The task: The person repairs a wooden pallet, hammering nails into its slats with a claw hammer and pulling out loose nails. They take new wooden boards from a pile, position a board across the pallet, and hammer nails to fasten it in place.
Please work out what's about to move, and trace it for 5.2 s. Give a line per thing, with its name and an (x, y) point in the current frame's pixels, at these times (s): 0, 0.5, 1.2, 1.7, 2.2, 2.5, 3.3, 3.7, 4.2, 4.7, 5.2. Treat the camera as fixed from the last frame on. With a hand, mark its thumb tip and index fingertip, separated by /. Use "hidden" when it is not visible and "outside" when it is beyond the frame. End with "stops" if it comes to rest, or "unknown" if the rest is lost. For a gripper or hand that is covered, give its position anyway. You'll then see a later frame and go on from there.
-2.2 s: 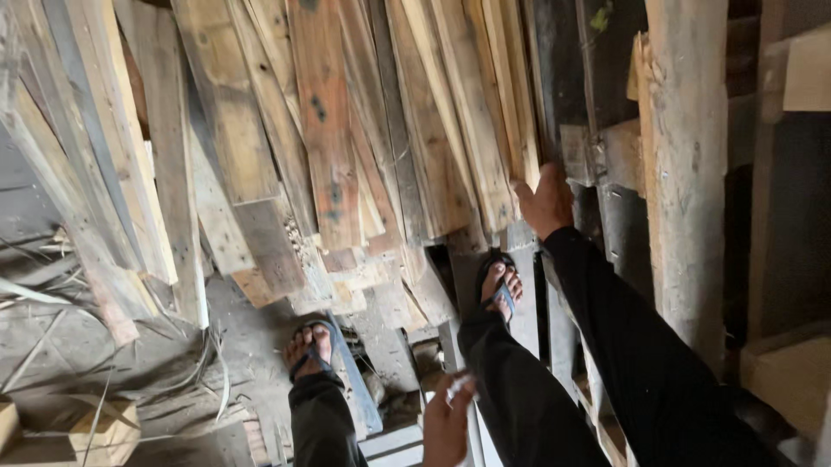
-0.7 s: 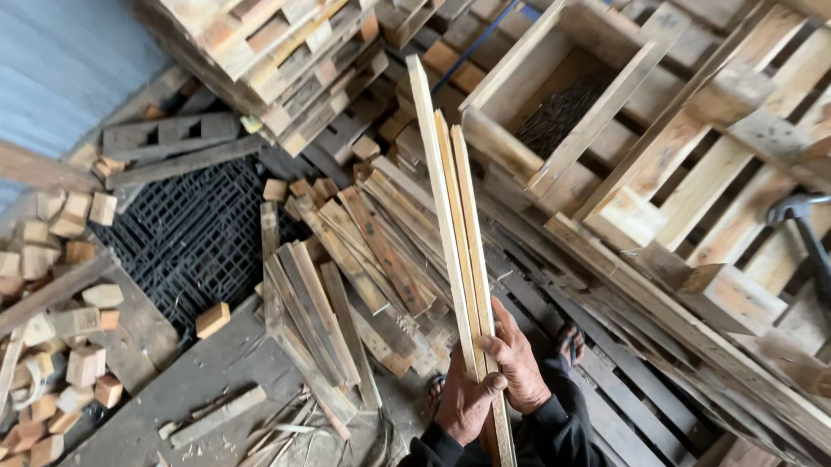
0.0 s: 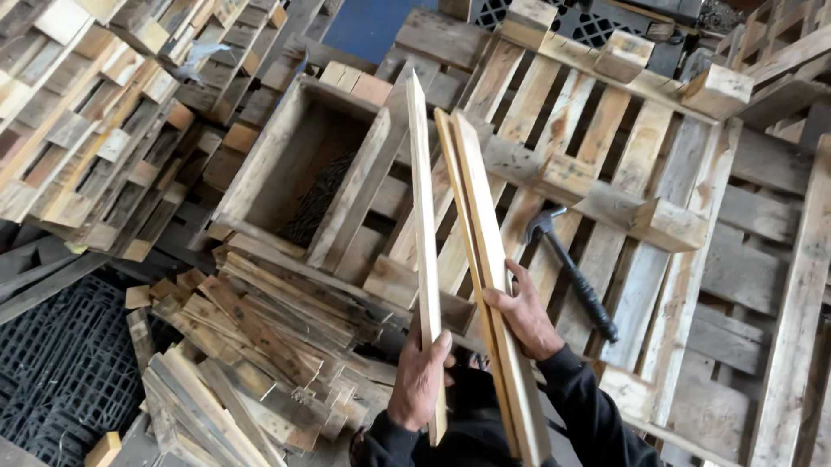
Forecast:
pale board with orange end: (426, 253) (571, 77) (617, 114) (590, 130) stops
orange-streaked wooden board: (486, 285) (505, 278) (478, 297) (498, 285) (519, 275) (519, 277) (420, 208) (444, 224) (512, 236) (520, 215) (512, 215)
plain pale wooden board: (501, 283) (520, 279) (489, 303) (509, 286) (540, 272) (544, 277) (484, 315) (470, 312) stops
left hand: (441, 333)/(428, 300) (503, 194)/(490, 155) (562, 85)/(539, 5) (501, 233)/(504, 235) (533, 220)/(525, 225) (534, 231)/(524, 236) (439, 198)/(440, 181) (479, 221)/(484, 213) (521, 222)/(522, 226) (547, 235)/(566, 184) (530, 227)/(549, 185)
right hand: (488, 295)/(505, 262) (544, 288)/(528, 265) (516, 315)/(504, 289) (526, 295)/(514, 272) (561, 276)/(520, 284) (568, 290)/(541, 276) (592, 293)/(561, 276) (659, 321)/(654, 317) (691, 290)/(691, 299) (692, 276)/(688, 271) (692, 262)/(689, 260)

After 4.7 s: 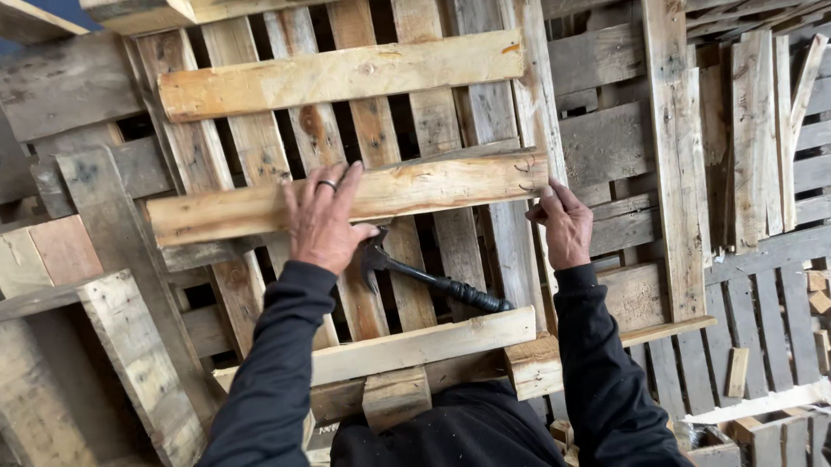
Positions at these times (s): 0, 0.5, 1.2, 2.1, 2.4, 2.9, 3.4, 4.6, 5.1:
orange-streaked wooden board: (351, 197) (343, 204) (356, 122) stops
handful of nails: hidden hidden hidden (151, 395) (113, 380) (95, 392) (85, 396) (108, 410) (127, 390)
left hand: (378, 236)/(356, 168) (359, 233)/(342, 176) (350, 248)/(289, 209) (73, 450)/(64, 446) (35, 417)/(54, 392) (56, 398)/(68, 379) (49, 403)/(58, 384) (76, 416)/(88, 403) (86, 392)/(115, 382)
right hand: (543, 184)/(541, 169) (534, 177)/(533, 167) (463, 223)/(462, 228) (147, 390)/(138, 382) (114, 390)/(113, 380) (75, 390)/(81, 384) (92, 398)/(84, 391) (132, 369)/(124, 364) (90, 374)/(100, 376)

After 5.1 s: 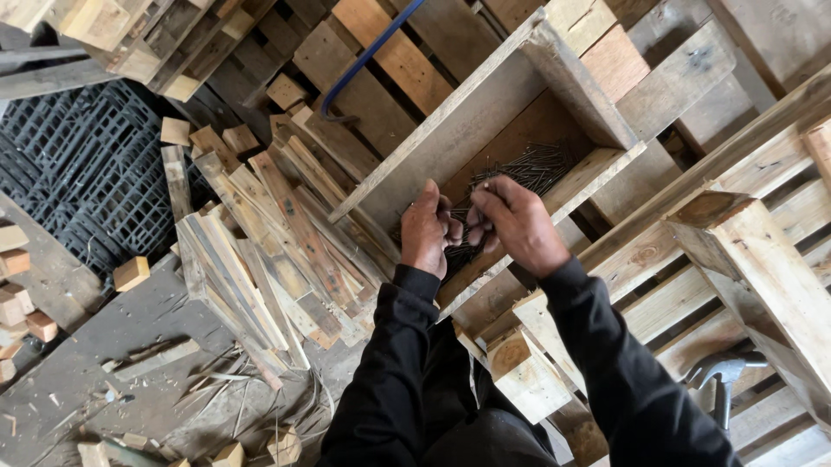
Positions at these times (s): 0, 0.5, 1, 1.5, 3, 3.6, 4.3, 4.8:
black-handled claw hammer: (723, 400) (723, 400) (723, 400) (718, 455) outside outside outside outside
handful of nails: (448, 223) (547, 242) (712, 423) (823, 442) outside (828, 453) outside hidden
left hand: (427, 183)/(445, 204) (538, 195)/(555, 225) (711, 425)/(710, 421) (829, 453)/(822, 448) outside outside outside (774, 446)/(822, 414)
right hand: (483, 198)/(478, 204) (603, 260)/(607, 233) (705, 430)/(719, 430) (649, 441)/(671, 439) outside outside outside outside

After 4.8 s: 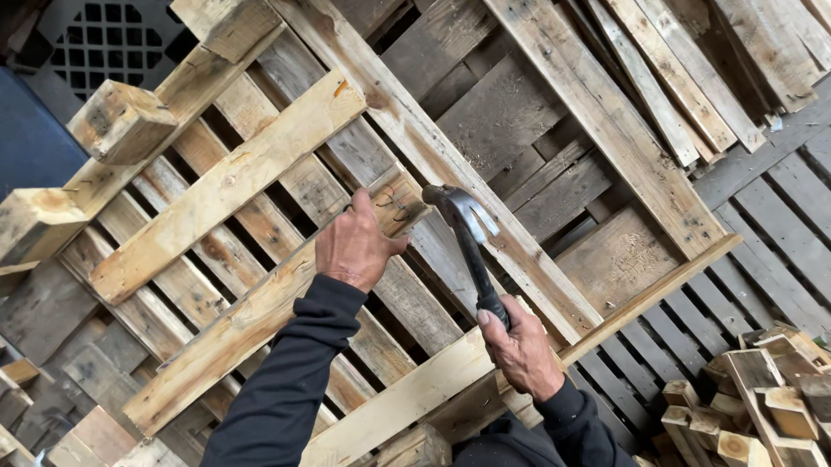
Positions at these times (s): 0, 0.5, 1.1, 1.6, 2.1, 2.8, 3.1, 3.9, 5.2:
black-handled claw hammer: (478, 266) (482, 268) (548, 212) (827, 389) (803, 299) (462, 242) (487, 244) (647, 342) (509, 183)
handful of nails: hidden hidden (330, 191) (316, 184) (333, 183) (317, 218) (348, 202) (308, 195) (278, 190)
left hand: (408, 240)/(363, 198) (419, 235)/(372, 185) (338, 180)/(338, 177) (324, 177)/(319, 161) (342, 173)/(340, 176) (288, 194)/(307, 199) (366, 185)/(365, 181) (319, 174)/(308, 159) (266, 170)/(275, 172)
right hand: (483, 314)/(489, 326) (486, 309)/(496, 319) (536, 306)/(524, 291) (799, 351)/(697, 326) (787, 333)/(668, 275) (473, 271)/(486, 275) (482, 285)/(492, 286) (517, 345)/(496, 311) (508, 283)/(502, 276)

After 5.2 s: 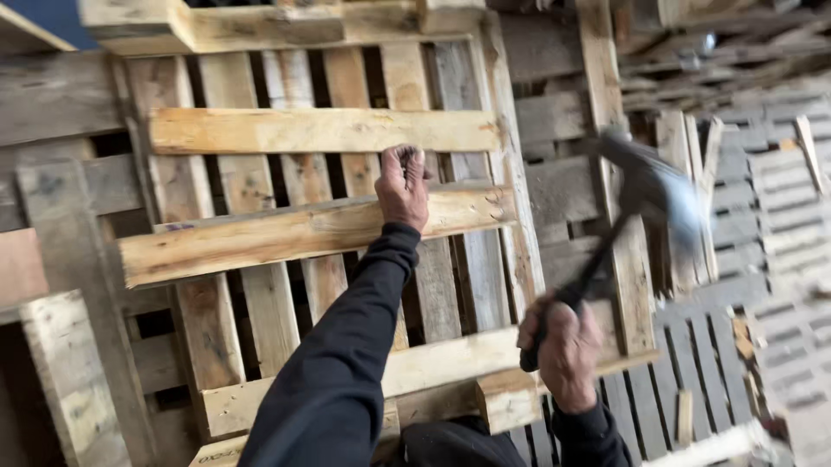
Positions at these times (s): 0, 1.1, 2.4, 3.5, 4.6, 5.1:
black-handled claw hammer: (602, 253) (341, 275) (309, 260) (316, 256) (292, 284) (248, 291)
handful of nails: (408, 162) (142, 267) (135, 229) (146, 235) (108, 223) (103, 221)
left hand: (415, 143)/(413, 148) (154, 261)/(156, 255) (155, 209)/(158, 206) (167, 210)/(166, 223) (96, 207)/(103, 204) (94, 209)/(94, 201)
right hand: (560, 317)/(540, 313) (345, 310)/(357, 316) (283, 334)/(299, 329) (314, 298)/(324, 321) (287, 300)/(298, 307) (266, 298)/(278, 309)

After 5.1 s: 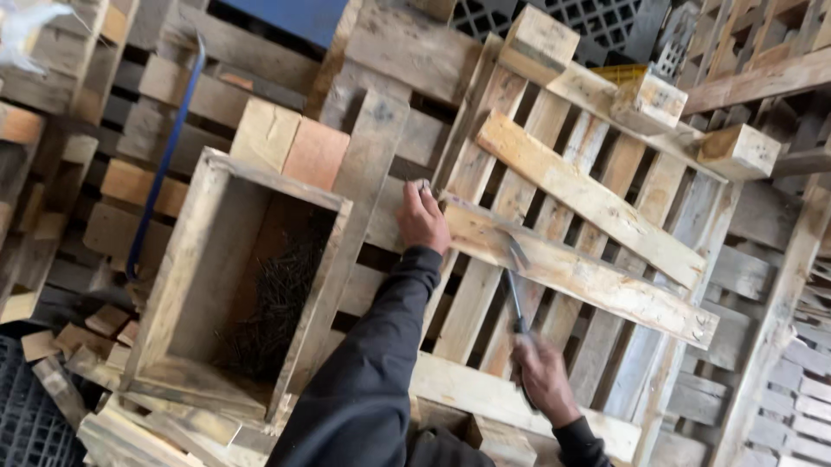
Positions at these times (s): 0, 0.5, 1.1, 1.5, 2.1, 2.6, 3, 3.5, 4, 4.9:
black-handled claw hammer: (517, 309) (518, 307) (546, 289) (513, 300) (511, 314) (510, 309) (518, 309) (511, 301) (494, 288) (770, 319)
handful of nails: (422, 188) (423, 190) (405, 241) (429, 224) (419, 221) (425, 223) (427, 223) (396, 248) (397, 264) (413, 293)
left hand: (426, 178)/(425, 171) (427, 169)/(426, 169) (398, 205)/(402, 208) (448, 213)/(448, 212) (432, 214)/(436, 210) (458, 217)/(456, 208) (458, 219)/(462, 212) (400, 221)/(399, 226) (387, 239)/(398, 239) (410, 282)/(419, 276)
right hand: (542, 326)/(533, 336) (519, 331)/(511, 349) (534, 333)/(520, 338) (513, 336)/(507, 350) (507, 344)/(499, 356) (510, 337)/(505, 346) (505, 344)/(498, 345) (508, 332)/(505, 333) (507, 325)/(505, 336) (812, 378)/(738, 335)

